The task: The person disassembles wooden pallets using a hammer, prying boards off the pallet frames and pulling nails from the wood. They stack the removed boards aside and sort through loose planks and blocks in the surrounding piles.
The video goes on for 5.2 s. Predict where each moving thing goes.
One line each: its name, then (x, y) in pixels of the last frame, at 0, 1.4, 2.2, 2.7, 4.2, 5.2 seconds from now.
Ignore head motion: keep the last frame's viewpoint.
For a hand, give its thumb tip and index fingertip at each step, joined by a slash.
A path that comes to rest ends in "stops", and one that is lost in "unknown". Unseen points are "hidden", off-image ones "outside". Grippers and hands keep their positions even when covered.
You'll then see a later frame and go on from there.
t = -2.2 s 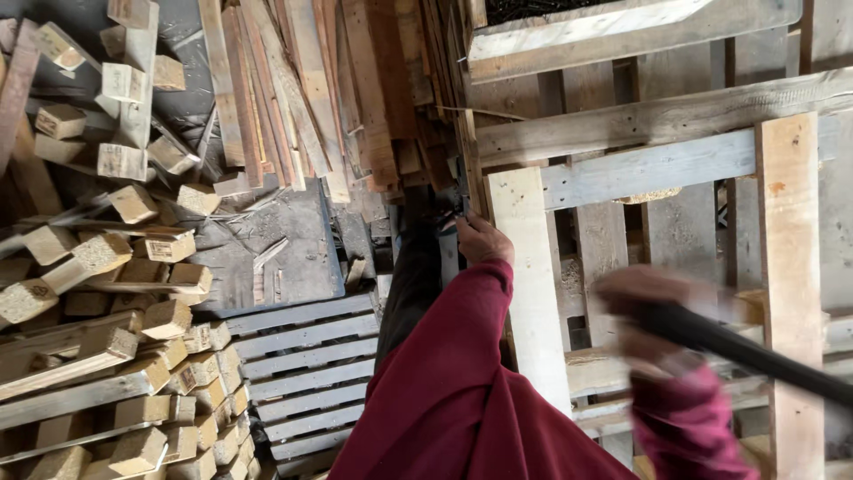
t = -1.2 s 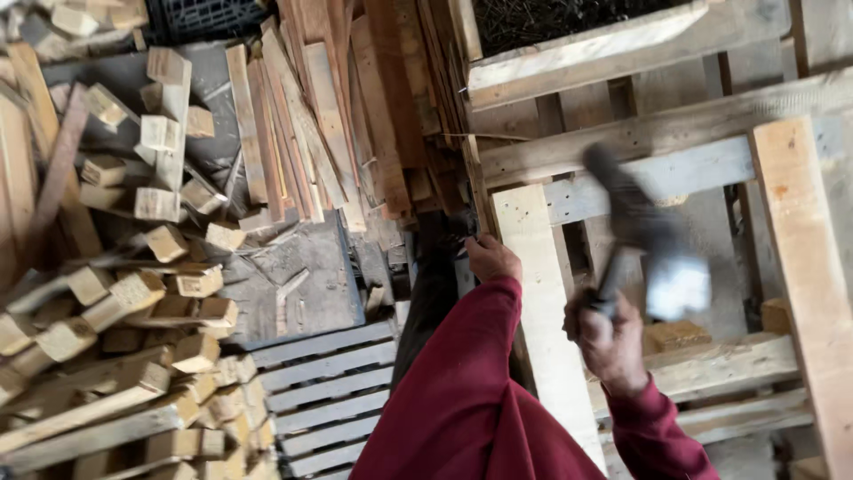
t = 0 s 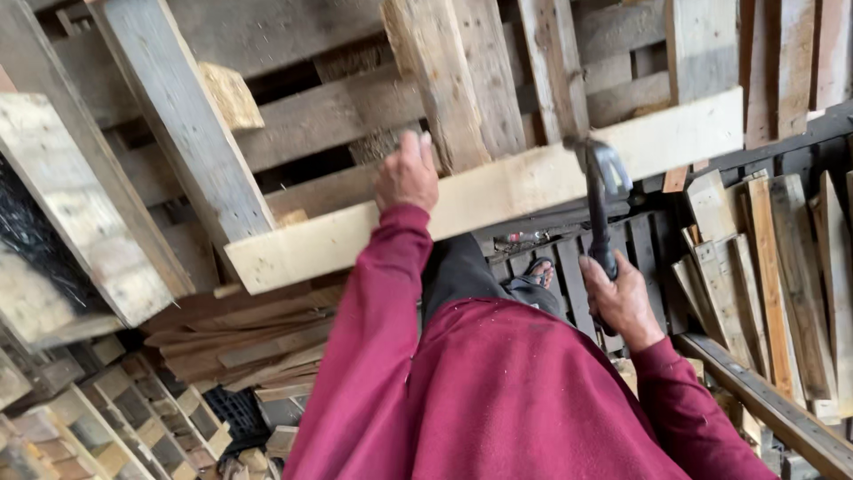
claw hammer with black grip: (598, 220) (478, 301) (480, 266) (512, 286) (571, 139) (535, 274)
handful of nails: hidden hidden (419, 155) (402, 144) hidden (410, 149)
left hand: (424, 138)/(415, 149) (439, 136)/(429, 146) (447, 144)/(437, 152) (423, 128)/(416, 138) (439, 157)/(433, 162) (433, 127)/(431, 116)
right hand: (583, 260)/(590, 270) (522, 341)/(525, 312) (508, 301)/(518, 278) (532, 336)/(537, 325) (592, 140)/(606, 185) (555, 334)/(563, 315)

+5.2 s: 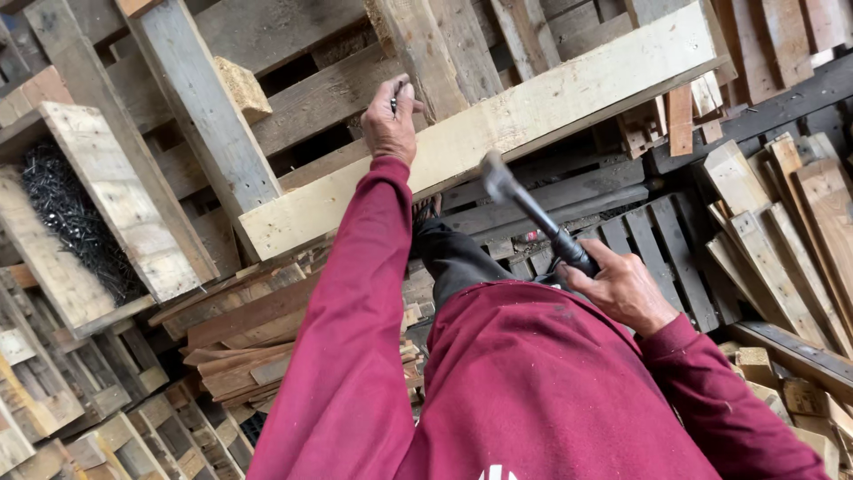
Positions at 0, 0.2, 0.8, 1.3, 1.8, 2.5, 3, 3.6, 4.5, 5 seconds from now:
claw hammer with black grip: (536, 216) (523, 246) (559, 231) (554, 200) (655, 124) (642, 182) (718, 170) (550, 198) outside outside
orange-brown plank: (137, 5) (137, 5) (137, 5) (137, 5) (137, 5) (137, 5) (137, 5) (137, 5) (137, 5) outside
handful of nails: (396, 101) (421, 108) (445, 137) (456, 153) (450, 149) (400, 123) (396, 121) (416, 126) (404, 47) outside
left hand: (413, 75)/(411, 68) (451, 88)/(446, 95) (468, 131)/(463, 125) (478, 151)/(475, 142) (457, 134)/(459, 113) (401, 101)/(400, 97) (395, 98)/(395, 96) (416, 109)/(424, 107) (373, 10)/(390, 12) outside
right hand: (565, 272)/(572, 256) (587, 273)/(582, 236) (628, 254)/(619, 224) (559, 260)/(561, 257) (591, 226)/(580, 229) (597, 187)/(599, 210) (600, 177)/(603, 187) (557, 235)/(567, 247) outside outside

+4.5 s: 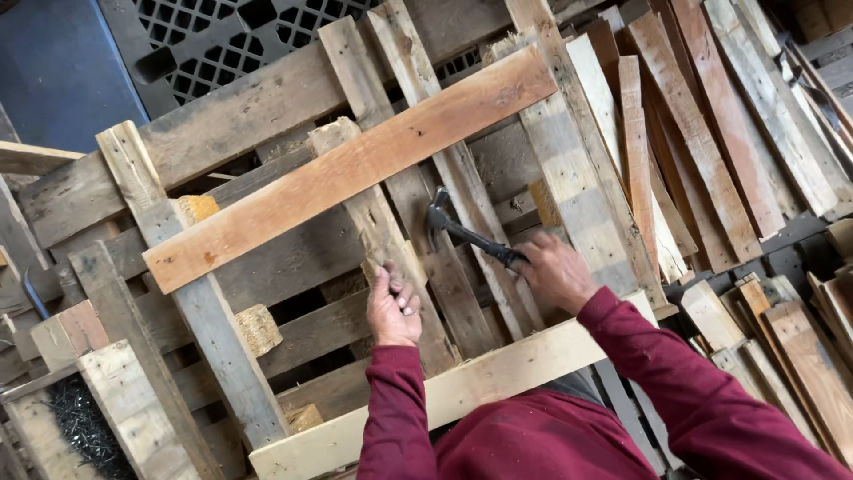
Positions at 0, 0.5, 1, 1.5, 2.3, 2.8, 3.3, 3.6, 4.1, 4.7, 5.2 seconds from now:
claw hammer with black grip: (473, 239) (497, 244) (497, 244) (497, 244) (497, 244) (497, 244) (497, 244) (497, 244) (491, 252) (471, 270) (552, 260)
orange-brown plank: (357, 167) (359, 164) (368, 127) (385, 129) (375, 122) (358, 136) (344, 144) stops
handful of nails: (399, 296) (372, 245) (342, 185) hidden hidden (456, 98) (468, 177) (474, 203) (455, 195) (469, 69) (485, 67)
left hand: (372, 269)/(387, 265) (286, 218)/(299, 232) (354, 159)/(334, 159) (522, 127)/(494, 49) (524, 120)/(491, 62) (438, 72)/(459, 78) (434, 153)/(453, 153) (457, 173)/(466, 179) (464, 184)/(471, 185) (487, 64)/(485, 69) (506, 58)/(499, 61)
right hand: (514, 260)/(516, 238) (534, 81)/(542, 62) (537, 90)/(543, 84) (530, 137)/(536, 103) (538, 106)/(544, 83) (542, 95)/(547, 75) (488, 194)/(489, 192) (515, 198)/(513, 201) (512, 273)/(517, 243) (512, 309)/(512, 291) (544, 278)/(547, 271)

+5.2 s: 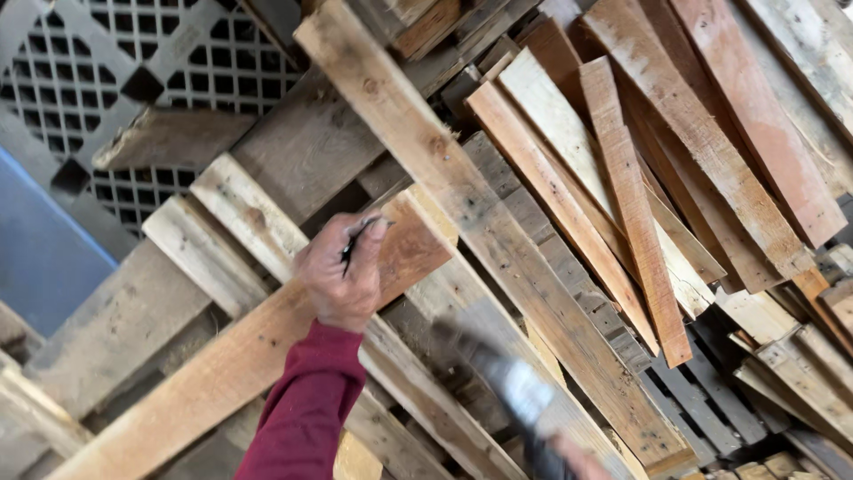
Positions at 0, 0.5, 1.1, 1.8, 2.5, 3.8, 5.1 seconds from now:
claw hammer with black grip: (526, 413) (512, 304) (528, 305) (493, 308) (698, 251) (501, 170) (579, 208)
handful of nails: (353, 243) (387, 206) (407, 191) (321, 202) (314, 194) (325, 201) (345, 209)
left hand: (380, 221)/(375, 217) (412, 191)/(405, 190) (427, 184)/(420, 187) (308, 179)/(308, 164) (299, 180)/(320, 175) (332, 183)/(324, 171) (365, 188)/(358, 182)
right hand: (518, 449)/(525, 421) (526, 364)/(537, 349) (542, 370)/(547, 343) (550, 321)/(545, 310) (715, 350)/(708, 252) (583, 247)/(601, 203) (597, 235)/(591, 254)

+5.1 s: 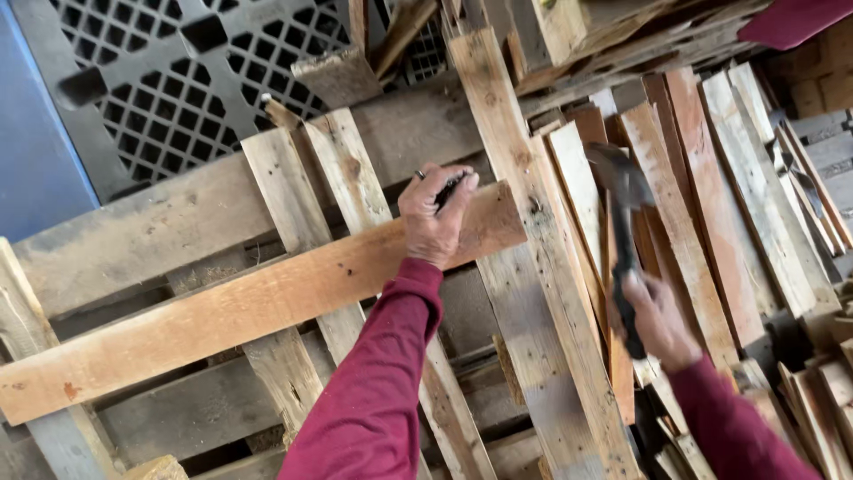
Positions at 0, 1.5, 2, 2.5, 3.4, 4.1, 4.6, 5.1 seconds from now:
claw hammer with black grip: (622, 247) (567, 288) outside (726, 318) (586, 263) (468, 319) (343, 343) (240, 395)
handful of nails: (446, 191) (475, 197) (412, 183) (399, 181) (401, 174) (331, 376) (20, 444) (5, 362)
left hand: (472, 179)/(465, 174) (494, 197)/(492, 187) (423, 168)/(425, 154) (406, 168)/(404, 158) (409, 159)/(407, 149) (305, 355)/(311, 355) (8, 424)/(28, 413) outside
right hand: (625, 274)/(609, 292) (562, 348)/(555, 344) (798, 378)/(748, 378) outside/(812, 411) (591, 321)/(586, 330) (466, 374)/(471, 362) (350, 394)/(365, 394) (242, 444)/(268, 432)

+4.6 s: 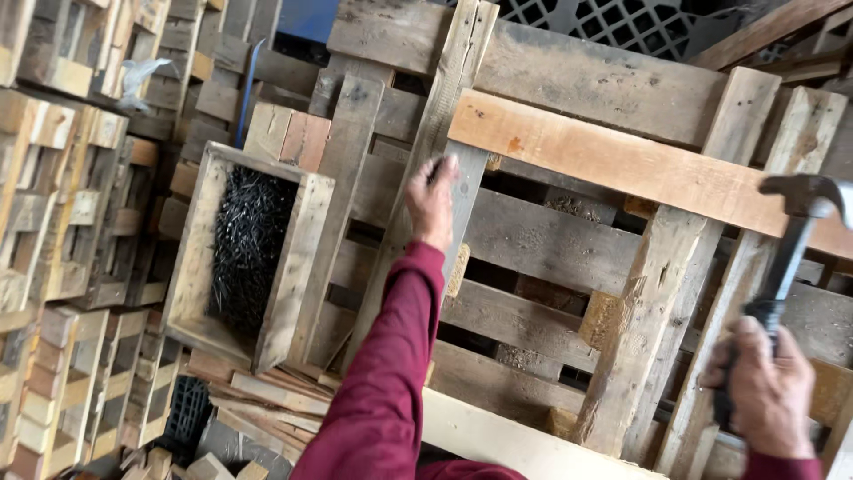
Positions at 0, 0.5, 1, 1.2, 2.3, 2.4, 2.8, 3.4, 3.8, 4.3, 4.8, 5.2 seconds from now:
claw hammer with black grip: (780, 280) (601, 259) (561, 204) (569, 174) (603, 190) (607, 190) (599, 222) (609, 282) (594, 327) (581, 341) (576, 249) (724, 218)
handful of nails: (435, 172) (468, 109) (474, 125) (478, 125) (467, 107) (466, 107) (458, 105) (449, 144) (453, 123) (441, 134) hidden hidden
left hand: (452, 153)/(456, 156) (478, 89)/(473, 95) (482, 113)/(478, 112) (486, 117)/(483, 114) (498, 98)/(486, 118) (497, 100)/(486, 119) (489, 102)/(473, 104) (462, 129)/(456, 120) (472, 109)/(469, 117) (463, 123)/(465, 133) (448, 105)/(453, 129) (440, 90)/(449, 117)
right hand: (742, 322)/(734, 332) (592, 295)/(591, 303) (555, 248)/(552, 258) (545, 220)/(546, 225) (597, 222)/(583, 247) (604, 212)/(588, 241) (588, 256)/(582, 273) (586, 316)/(580, 322) (564, 329)/(558, 338) (548, 323)/(539, 335) (566, 285)/(569, 300) (725, 228)/(664, 207)

